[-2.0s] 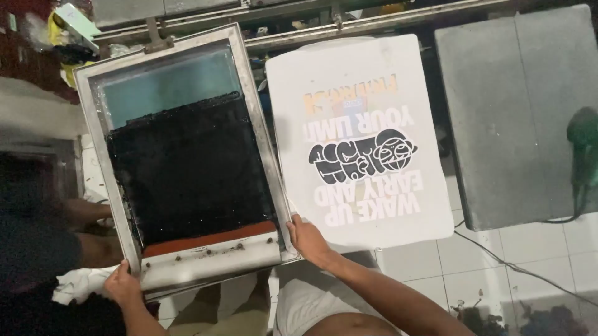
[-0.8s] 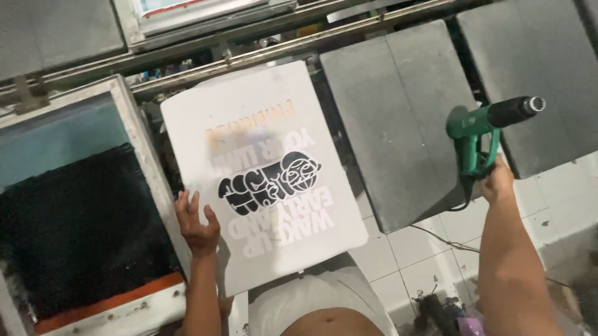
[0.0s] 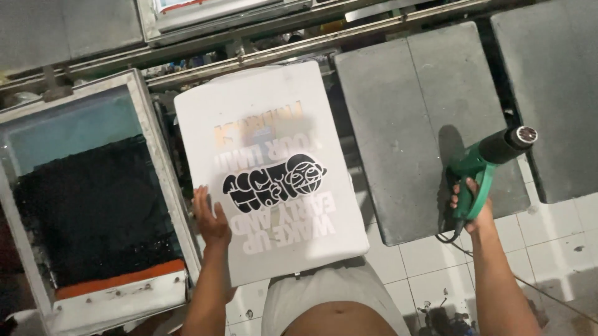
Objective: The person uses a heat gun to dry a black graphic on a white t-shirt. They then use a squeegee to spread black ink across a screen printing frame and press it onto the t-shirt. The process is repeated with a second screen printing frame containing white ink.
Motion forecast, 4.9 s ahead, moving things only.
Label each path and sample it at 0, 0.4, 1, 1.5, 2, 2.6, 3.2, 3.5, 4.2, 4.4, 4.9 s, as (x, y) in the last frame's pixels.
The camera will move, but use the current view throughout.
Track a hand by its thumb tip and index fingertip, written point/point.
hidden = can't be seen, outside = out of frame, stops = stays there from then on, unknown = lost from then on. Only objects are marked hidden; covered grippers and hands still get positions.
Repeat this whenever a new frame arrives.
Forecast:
green heat gun: (481, 168) (416, 202) (276, 215) (239, 225) (226, 214) (208, 205) (206, 201) (215, 205) (230, 210) (230, 217) (245, 226)
left hand: (215, 201)/(205, 186) (217, 203)/(209, 187) (214, 201)/(205, 187) (208, 206)/(203, 190) (200, 209)/(205, 200) (192, 210)/(196, 196) (193, 208)/(205, 212) (198, 203)/(209, 207) (214, 177)/(196, 164) (217, 176)/(192, 160) (227, 180)/(194, 158)
right hand: (467, 179)/(466, 182) (402, 216)/(402, 216) (291, 237)/(291, 225) (258, 251)/(258, 238) (247, 238)/(247, 224) (228, 230)/(228, 220) (222, 224)/(225, 213) (233, 228)/(235, 220) (246, 233)/(246, 224) (245, 239)/(248, 228) (262, 252)/(266, 236)

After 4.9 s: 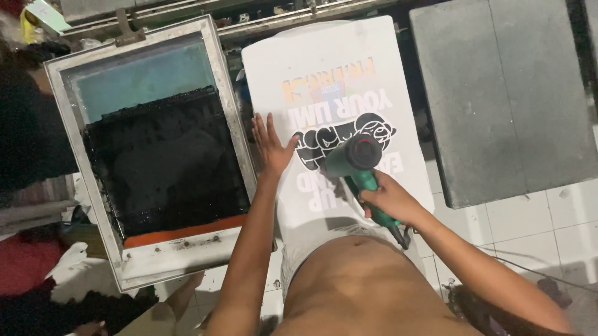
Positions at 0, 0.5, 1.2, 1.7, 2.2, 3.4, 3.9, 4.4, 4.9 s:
green heat gun: (357, 166) (366, 145) (348, 129) (376, 128) (386, 146) (392, 126) (406, 109) (418, 123) (404, 139)
left hand: (296, 136)/(269, 111) (290, 139)/(281, 121) (293, 148)/(301, 152) (307, 148)/(311, 134) (317, 153)/(317, 140) (314, 157)/(318, 139) (313, 160)/(317, 146) (315, 159)/(319, 144) (315, 146)/(316, 129)
right hand: (360, 197)/(358, 185) (365, 176)/(363, 168) (347, 157)/(344, 148) (369, 158)/(368, 150) (377, 178)/(378, 169) (389, 159)/(386, 148) (396, 139)/(398, 129) (403, 153)/(406, 148) (394, 169)/(394, 161)

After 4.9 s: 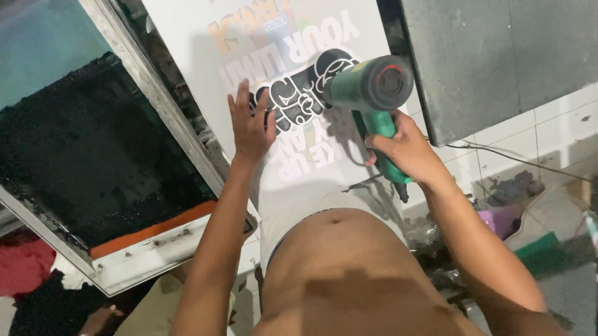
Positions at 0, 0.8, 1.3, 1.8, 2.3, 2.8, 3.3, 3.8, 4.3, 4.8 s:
green heat gun: (374, 98) (421, 76) (403, 71) (407, 97) (331, 129) (300, 99) (411, 78) (428, 92) outside outside
left hand: (272, 110)/(267, 89) (308, 81)/(295, 51) (312, 102)/(312, 79) (300, 110)/(304, 88) (222, 110)/(231, 95) (229, 108)/(235, 98) (258, 113)/(258, 98) (292, 118)/(285, 97) (341, 99)/(336, 75) (346, 92)/(334, 72)
right hand: (365, 141)/(364, 127) (410, 117)/(409, 103) (388, 116)/(389, 104) (389, 138)/(393, 128) (334, 169)/(327, 154) (310, 144)/(302, 130) (394, 122)/(396, 109) (419, 128)/(416, 118) (591, 88)/(574, 80) outside

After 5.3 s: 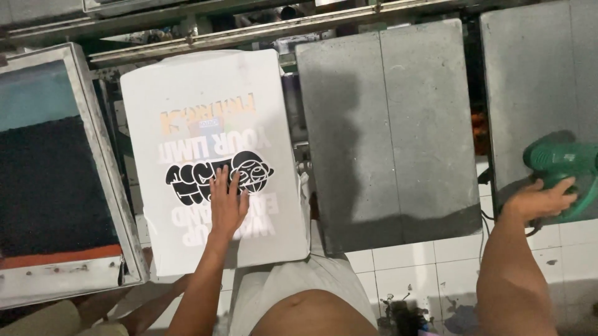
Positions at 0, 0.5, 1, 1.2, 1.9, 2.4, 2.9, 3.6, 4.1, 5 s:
green heat gun: (565, 168) (536, 175) hidden hidden hidden hidden hidden hidden hidden hidden
metal screen printing frame with black ink: (47, 177) (47, 177) (71, 171) (62, 173) (61, 178) (189, 171) (237, 177) (237, 163) (233, 161) (240, 164)
metal squeegee with orange blade: (61, 273) (61, 273) (61, 273) (61, 273) (72, 276) (192, 274) (240, 269) (245, 252) stops
left hand: (244, 190)/(238, 172) (211, 185)/(204, 169) outside outside outside (92, 232)/(103, 227) (153, 228)/(158, 222) (149, 223)/(150, 218) (148, 221)/(148, 219) (183, 284)/(189, 262)
right hand: (544, 183)/(574, 179) (495, 187)/(535, 193) (141, 236)/(151, 225) (119, 236)/(140, 224) (131, 233)/(138, 227) (267, 237)/(268, 229) (311, 235)/(316, 230) (324, 210)/(325, 208) (316, 214)/(317, 211) (288, 112)/(295, 120)

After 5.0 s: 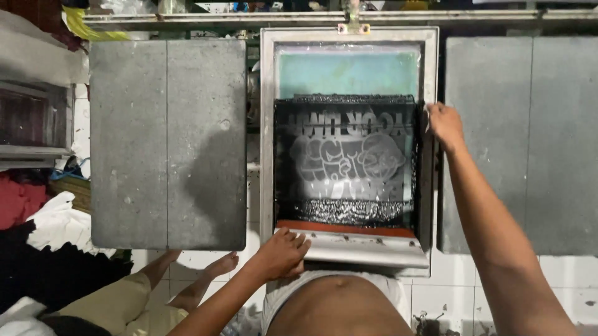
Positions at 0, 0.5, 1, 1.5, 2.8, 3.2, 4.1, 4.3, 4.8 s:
metal squeegee with orange blade: (350, 244) (357, 240) (348, 235) (348, 240) (353, 143) (353, 128) (350, 206) (352, 170) (351, 131)
left hand: (302, 262)/(307, 241) (303, 244)/(302, 230) (283, 237)/(287, 224) (284, 240)/(285, 240) (288, 144)/(288, 144) (286, 126)/(289, 125) (284, 207)/(285, 207) (286, 168)/(288, 170) (284, 128)/(287, 126)
right hand: (432, 103)/(428, 113) (421, 77)/(440, 71) (412, 244)/(408, 233) (410, 259)/(403, 236) (417, 160)/(412, 140) (417, 138)/(408, 120) (417, 216)/(405, 198) (418, 183)/(409, 164) (415, 140)/(408, 126)

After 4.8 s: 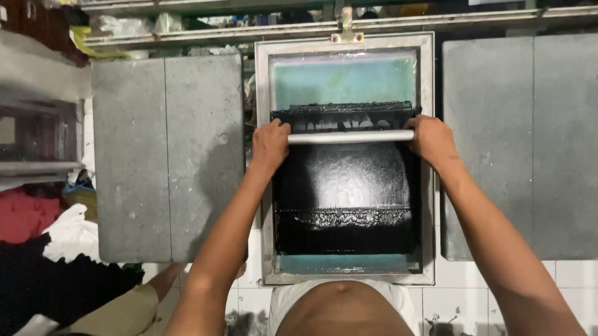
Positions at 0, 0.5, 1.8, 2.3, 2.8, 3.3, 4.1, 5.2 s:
metal squeegee with orange blade: (349, 137) (350, 137) (349, 152) (348, 202) (349, 152) (350, 132) (348, 213) (346, 182)
left hand: (281, 139)/(283, 137) (281, 143)/(284, 140) (282, 153)/(283, 153) (283, 202)/(285, 201) (285, 153)/(287, 152) (279, 136)/(283, 134) (281, 217)/(284, 214) (279, 190)/(280, 185)
right hand: (414, 145)/(406, 131) (416, 147)/(409, 131) (415, 161)/(408, 144) (409, 213)/(399, 192) (415, 160)/(408, 144) (413, 143)/(406, 124) (416, 222)/(403, 206) (410, 192)/(404, 175)

